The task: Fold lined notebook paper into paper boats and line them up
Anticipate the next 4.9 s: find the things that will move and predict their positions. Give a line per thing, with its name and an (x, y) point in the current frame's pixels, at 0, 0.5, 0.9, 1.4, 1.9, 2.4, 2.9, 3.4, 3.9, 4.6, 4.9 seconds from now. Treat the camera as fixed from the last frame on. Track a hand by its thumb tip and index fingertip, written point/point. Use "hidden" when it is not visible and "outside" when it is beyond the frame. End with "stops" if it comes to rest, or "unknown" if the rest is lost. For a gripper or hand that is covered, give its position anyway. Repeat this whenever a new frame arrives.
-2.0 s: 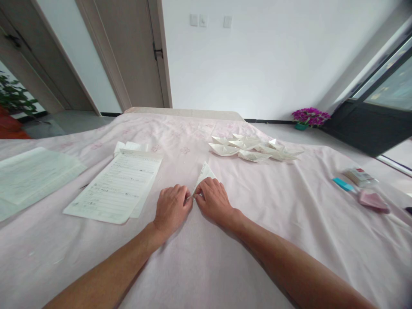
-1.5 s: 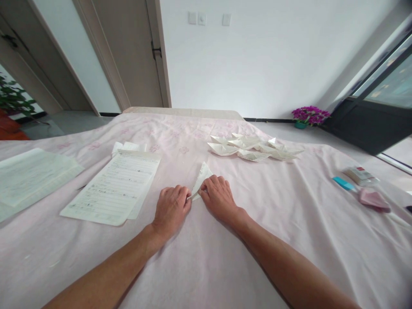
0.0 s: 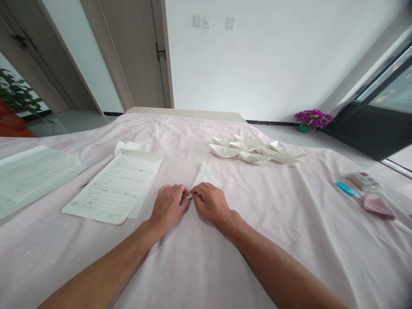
right hand: (197, 196)/(191, 195) (197, 195)/(191, 195) (196, 193)/(191, 192) (198, 193)/(190, 191) (197, 194)/(191, 189) (196, 195)/(190, 187) (193, 196)/(189, 186) (194, 195)/(189, 186) (195, 193)/(191, 183) (198, 189)/(194, 179) (198, 190)/(194, 178)

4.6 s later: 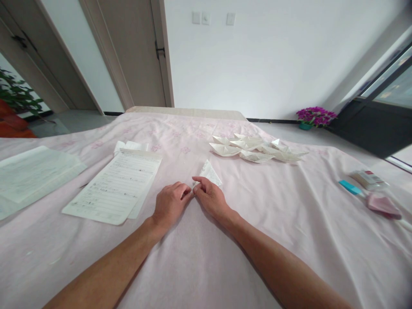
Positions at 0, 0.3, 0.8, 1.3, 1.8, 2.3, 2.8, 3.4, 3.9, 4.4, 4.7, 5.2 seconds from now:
right hand: (198, 189)/(194, 179) (198, 189)/(194, 178) (198, 189)/(193, 180) (196, 190)/(194, 180) (198, 191)/(194, 180) (198, 192)/(194, 180) (199, 191)/(194, 180) (200, 192)/(196, 179) (201, 192)/(195, 181) (201, 191)/(195, 183) (201, 191)/(194, 184) (199, 194)/(192, 194)

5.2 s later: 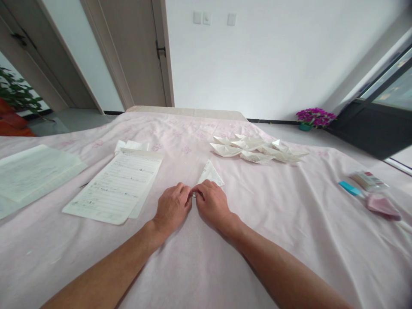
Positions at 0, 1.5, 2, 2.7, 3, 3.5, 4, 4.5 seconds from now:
folded lined notebook paper: (208, 177) (208, 178) (207, 179) (207, 181) (207, 181) (208, 180) (194, 183) (201, 196)
left hand: (188, 196)/(187, 197) (186, 194)/(187, 196) (187, 194)/(189, 194) (187, 196)/(192, 193) (185, 197)/(192, 195) (186, 196)/(191, 195) (191, 191)/(190, 191) (196, 191)/(193, 193)
right hand: (200, 194)/(193, 194) (197, 197)/(198, 201) (197, 197)/(195, 198) (197, 197)/(194, 200) (196, 198)/(194, 199) (193, 202)/(193, 198) (198, 189)/(197, 192) (205, 181)/(203, 184)

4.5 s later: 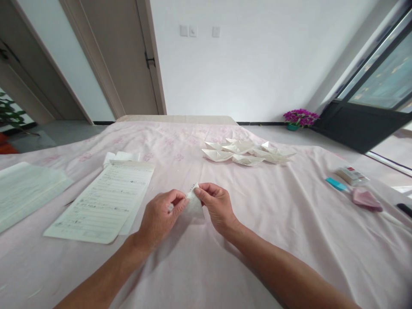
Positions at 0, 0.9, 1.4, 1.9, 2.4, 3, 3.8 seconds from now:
folded lined notebook paper: (193, 204) (189, 228) (183, 226) (180, 226) (177, 219) (180, 205) (171, 207)
left hand: (188, 200)/(185, 202) (191, 201)/(191, 208) (189, 195)/(197, 208) (190, 197)/(191, 210) (186, 200)/(182, 204) (182, 202)/(183, 207) (185, 205)/(188, 201)
right hand: (196, 189)/(195, 192) (195, 192)/(186, 191) (197, 191)/(186, 193) (193, 196)/(187, 197) (195, 203)/(187, 193) (200, 205)/(192, 197) (201, 202)/(194, 201)

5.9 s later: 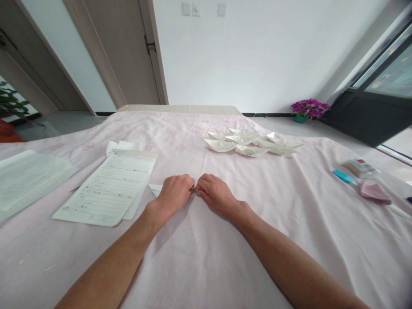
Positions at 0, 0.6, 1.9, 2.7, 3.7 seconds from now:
folded lined notebook paper: (169, 192) (168, 193) (165, 197) (174, 203) (187, 184)
left hand: (191, 188)/(190, 190) (190, 187)/(191, 190) (194, 193)/(195, 195) (191, 195)/(187, 185) (186, 172)/(181, 183)
right hand: (199, 190)/(200, 194) (199, 190)/(199, 183) (205, 185)/(197, 181) (201, 189)/(198, 189) (202, 180)/(203, 169)

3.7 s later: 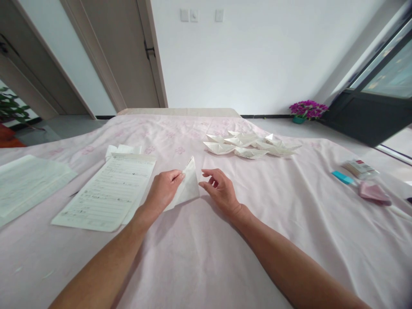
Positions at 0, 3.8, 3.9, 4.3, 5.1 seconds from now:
folded lined notebook paper: (186, 187) (195, 187) (195, 187) (199, 187) (196, 193)
left hand: (185, 176)/(180, 187) (202, 181)/(210, 184) (201, 182)/(207, 187) (202, 183)/(202, 192) (186, 184)/(194, 181)

